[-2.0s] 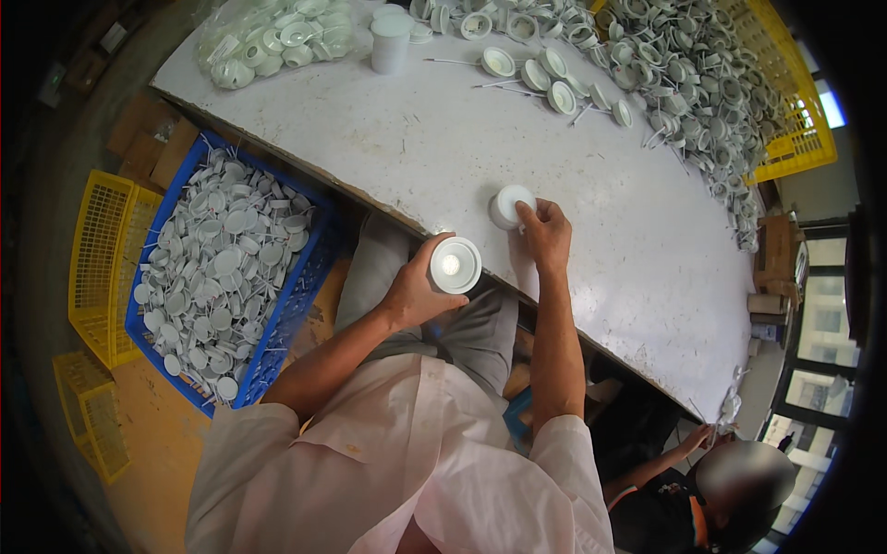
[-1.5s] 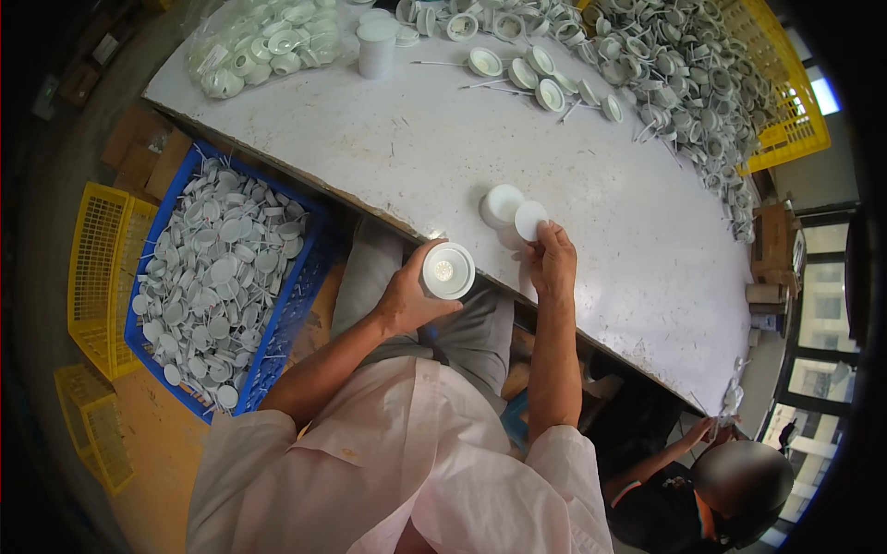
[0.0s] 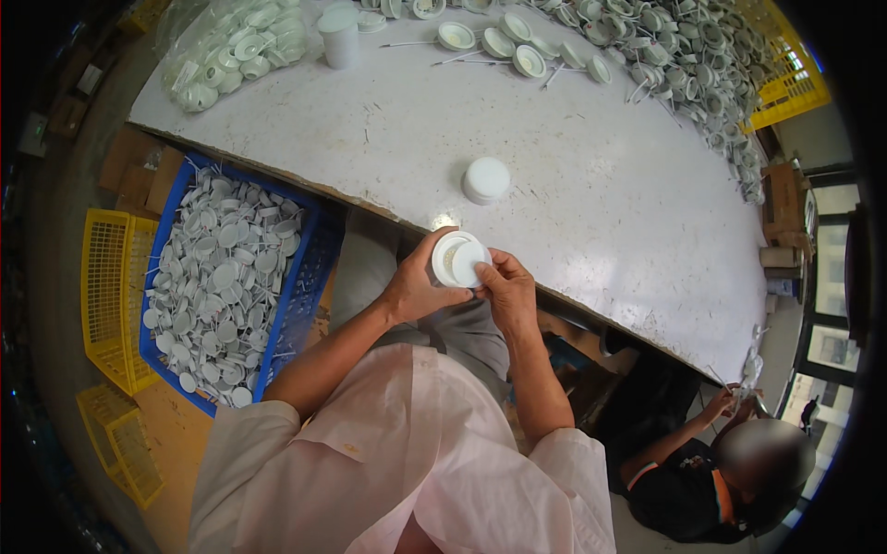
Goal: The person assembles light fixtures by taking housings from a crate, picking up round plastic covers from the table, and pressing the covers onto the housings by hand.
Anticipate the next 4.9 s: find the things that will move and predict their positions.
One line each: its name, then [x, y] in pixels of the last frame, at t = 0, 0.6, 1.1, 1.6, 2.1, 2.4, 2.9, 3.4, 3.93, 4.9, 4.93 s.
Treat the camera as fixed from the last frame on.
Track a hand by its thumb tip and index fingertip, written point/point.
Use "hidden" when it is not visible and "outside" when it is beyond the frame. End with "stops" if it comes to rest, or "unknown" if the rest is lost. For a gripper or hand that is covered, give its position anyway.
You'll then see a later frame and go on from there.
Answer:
round white light housing with wire: [456, 259] [456, 260] [455, 265] [449, 266] [303, 236] [216, 230] hidden hidden hidden hidden hidden
round white plastic cover: [471, 265] [457, 261] [455, 264] [446, 264] [300, 235] [215, 229] hidden hidden hidden hidden hidden
round white light housing with wire: hidden hidden hidden hidden hidden hidden hidden [612, 233] [610, 282] [450, 279] [448, 278]
left hand: [465, 295]/[453, 230] [461, 271]/[451, 234] [454, 269]/[453, 238] [450, 273]/[447, 239] [303, 236]/[306, 228] [213, 225]/[217, 223] [307, 286]/[306, 283] [328, 268]/[331, 262] [507, 318]/[524, 264] [450, 314]/[442, 253] [449, 314]/[441, 254]
right hand: [477, 263]/[479, 256] [463, 262]/[471, 251] [461, 265]/[476, 267] [455, 265]/[472, 271] [487, 267]/[487, 268] [486, 265]/[487, 269] [493, 275]/[496, 274] [600, 249]/[640, 239] [587, 299]/[640, 267] [507, 183]/[521, 180] [505, 180]/[520, 180]

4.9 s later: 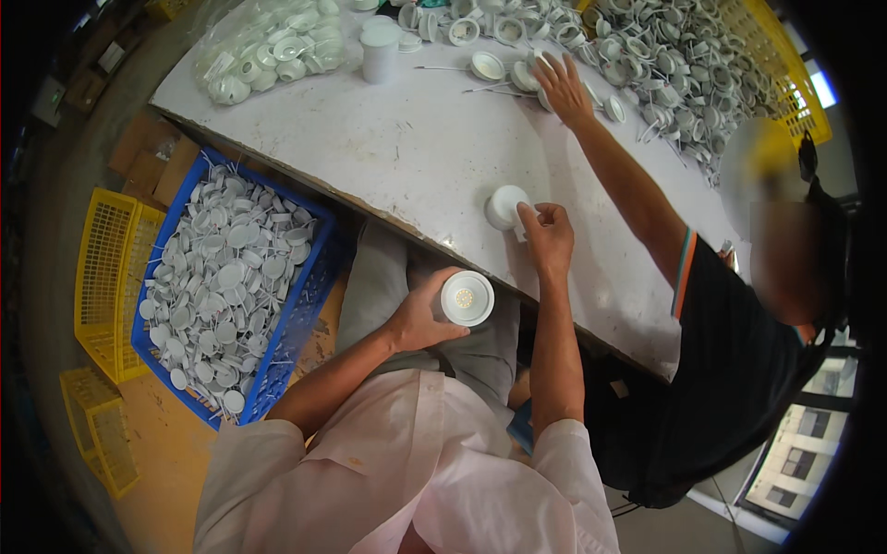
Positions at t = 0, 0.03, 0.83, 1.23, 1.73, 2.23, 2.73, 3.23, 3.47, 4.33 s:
round white light housing with wire: [467, 298] [465, 297] [459, 290] [461, 282] [461, 281] [471, 289] [472, 294] stops
round white plastic cover: [510, 204] [510, 202] [526, 230] [518, 262] [506, 284] [480, 292] [476, 295] stops
left hand: [465, 332]/[461, 273] [464, 332]/[459, 273] [460, 324]/[453, 265] [463, 315]/[453, 257] [464, 314]/[453, 256] [477, 315]/[467, 266] [467, 300]/[467, 271] [462, 301]/[465, 270] stops
right hand: [526, 211]/[538, 209] [523, 208]/[536, 209] [535, 233]/[528, 240] [520, 265]/[516, 265] [505, 284]/[506, 287] [480, 293]/[489, 286] [476, 295]/[488, 287] [471, 297]/[487, 302] stops

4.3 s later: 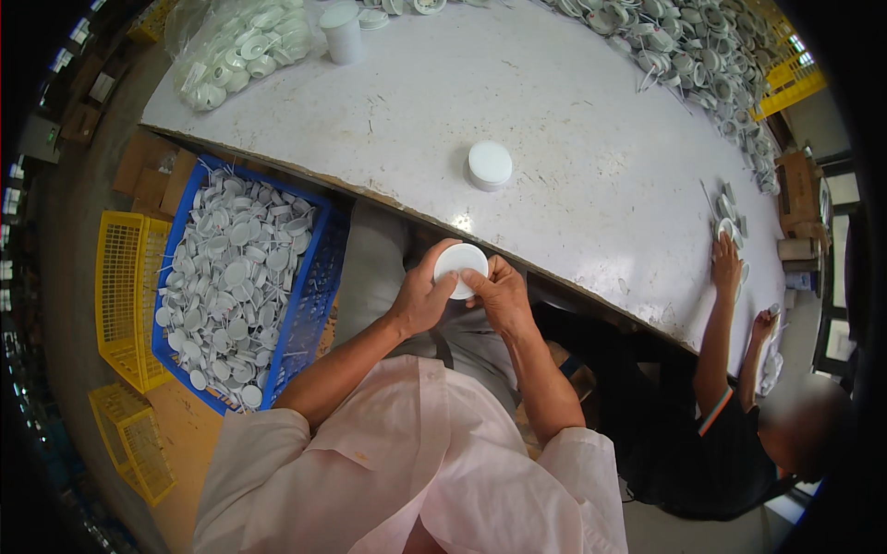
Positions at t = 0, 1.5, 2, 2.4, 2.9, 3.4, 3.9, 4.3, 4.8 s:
round white light housing with wire: [460, 270] [461, 274] [463, 271] [450, 268] [323, 250] [236, 323] [189, 336] hidden hidden
round white plastic cover: [460, 269] [461, 273] [463, 270] [450, 267] [322, 249] [235, 322] [188, 336] hidden hidden
left hand: [452, 276]/[454, 244] [454, 278]/[456, 249] [459, 280]/[458, 245] [448, 284]/[444, 245] [325, 254]/[320, 241] [249, 318]/[226, 328] [199, 327]/[185, 348] [245, 318]/[215, 309] [219, 333]/[199, 322]
right hand: [464, 270]/[480, 277] [474, 269]/[484, 278] [474, 269]/[490, 276] [459, 270]/[479, 275] [427, 256]/[431, 255] [394, 248]/[403, 249] [343, 217]/[352, 216] [282, 227]/[288, 224] [256, 244]/[257, 233]

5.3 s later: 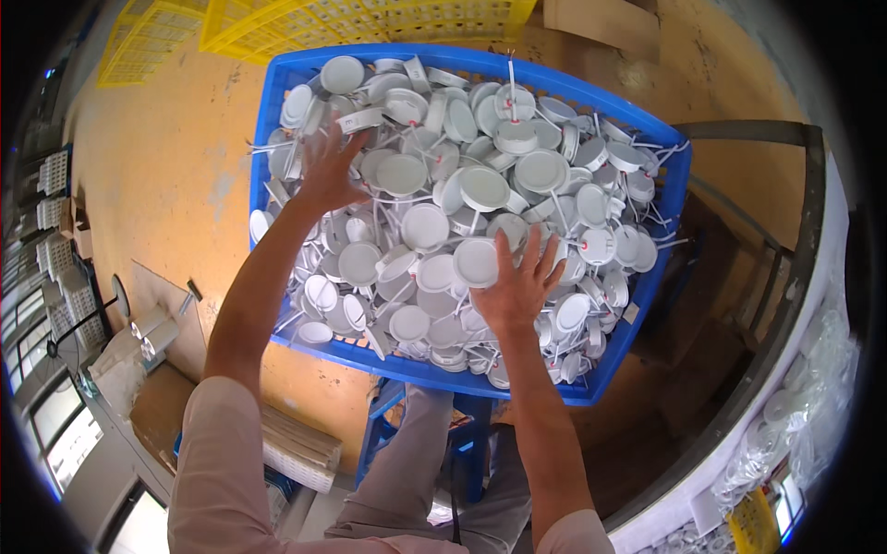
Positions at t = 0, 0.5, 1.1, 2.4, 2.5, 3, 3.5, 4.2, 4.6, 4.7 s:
tall stack of white covers: [707, 508] [707, 508] [707, 508] [707, 508] [707, 508] [707, 508] [707, 508] [707, 508] [717, 492] [721, 490]
left hand: [362, 200]/[364, 134] [445, 311]/[467, 238] [442, 270]/[465, 220] [527, 521]/[535, 513] [532, 527]/[540, 520] [567, 553]/[597, 548] [567, 545]/[598, 549] [683, 483]/[713, 462] [701, 464]/[728, 446] [705, 461]/[731, 442]
right hand: [478, 282]/[497, 237] [578, 237]/[602, 212] [532, 321]/[565, 300] [489, 531]/[497, 526] [486, 532]/[494, 529] [481, 541]/[488, 539] [482, 536]/[487, 533] stops

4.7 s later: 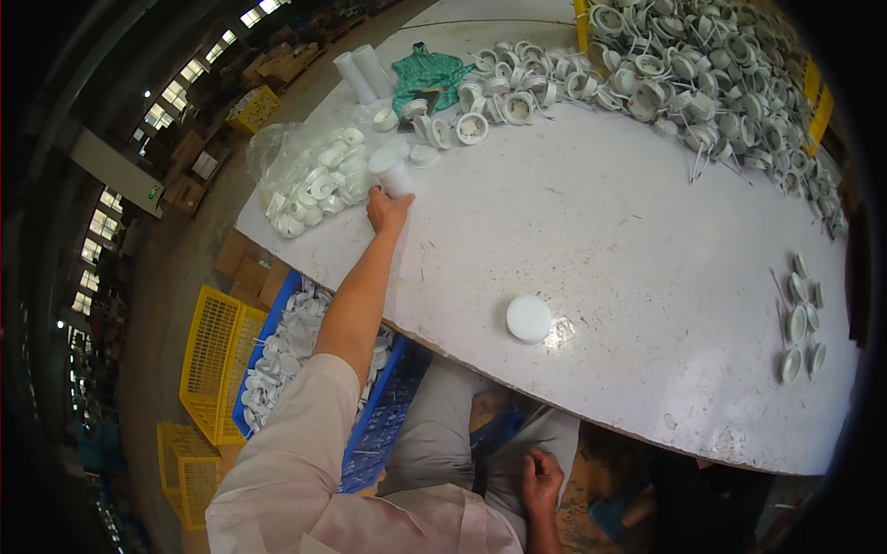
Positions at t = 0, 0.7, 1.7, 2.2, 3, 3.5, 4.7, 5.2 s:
round white light housing with wire: hidden hidden hidden [738, 379] [726, 301] [497, 447] [430, 419] [452, 411]
round white plastic cover: [528, 317] [528, 317] [528, 317] [528, 317] [528, 317] [528, 317] [559, 304] [530, 387]
left hand: [412, 198]/[378, 190] [400, 193]/[372, 183] [453, 402]/[456, 394] [471, 432]/[472, 426] [486, 447]/[489, 429] [508, 464]/[507, 415] [458, 437]/[451, 396] [476, 431]/[467, 381]
right hand: [529, 461]/[531, 455] [529, 460]/[530, 455] [531, 453]/[532, 446] [579, 456]/[588, 444] [709, 297]/[740, 283] [507, 449]/[534, 400] [579, 297]/[582, 301] [549, 380]/[552, 389]

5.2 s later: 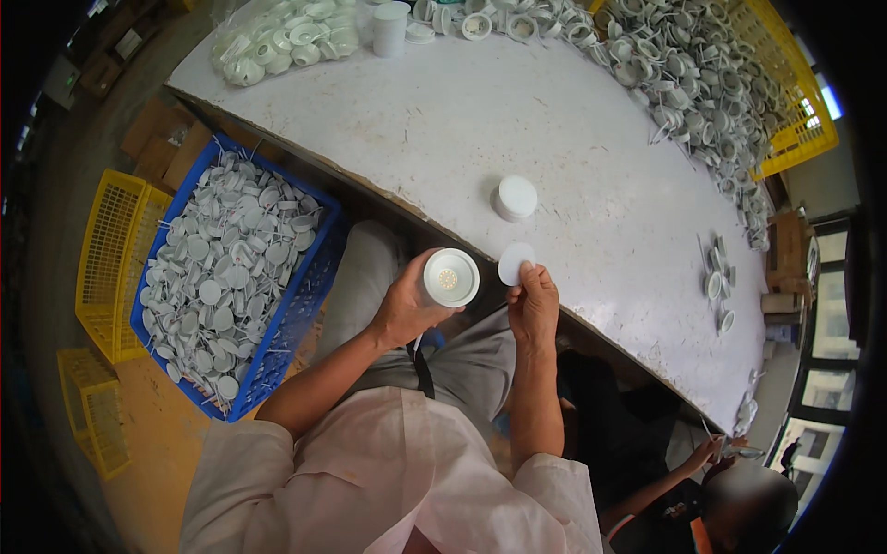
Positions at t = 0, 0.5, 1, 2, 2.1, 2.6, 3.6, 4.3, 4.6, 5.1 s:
round white light housing with wire: [450, 277] [457, 287] [454, 287] [395, 276] [378, 269] hidden hidden hidden hidden hidden
round white plastic cover: [517, 263] [466, 289] [454, 286] [401, 275] [383, 269] hidden hidden hidden hidden hidden
round white light housing with wire: hidden hidden hidden hidden hidden [680, 305] [682, 307] [436, 317] [427, 309] [423, 317]
left hand: [454, 307]/[442, 254] [460, 313]/[447, 260] [452, 298]/[443, 258] [384, 265]/[390, 255] [368, 259]/[375, 251] [230, 283]/[228, 287] [375, 298]/[378, 291] [450, 340]/[437, 282] [442, 339]/[425, 283] [444, 346]/[427, 289]
right hand: [526, 262]/[527, 272] [473, 286]/[480, 285] [460, 283]/[473, 281] [429, 285]/[436, 291] [427, 285]/[432, 288] [493, 301]/[495, 302] [666, 304]/[695, 309] [448, 334]/[469, 276] [534, 215]/[550, 209] [538, 194]/[542, 193]

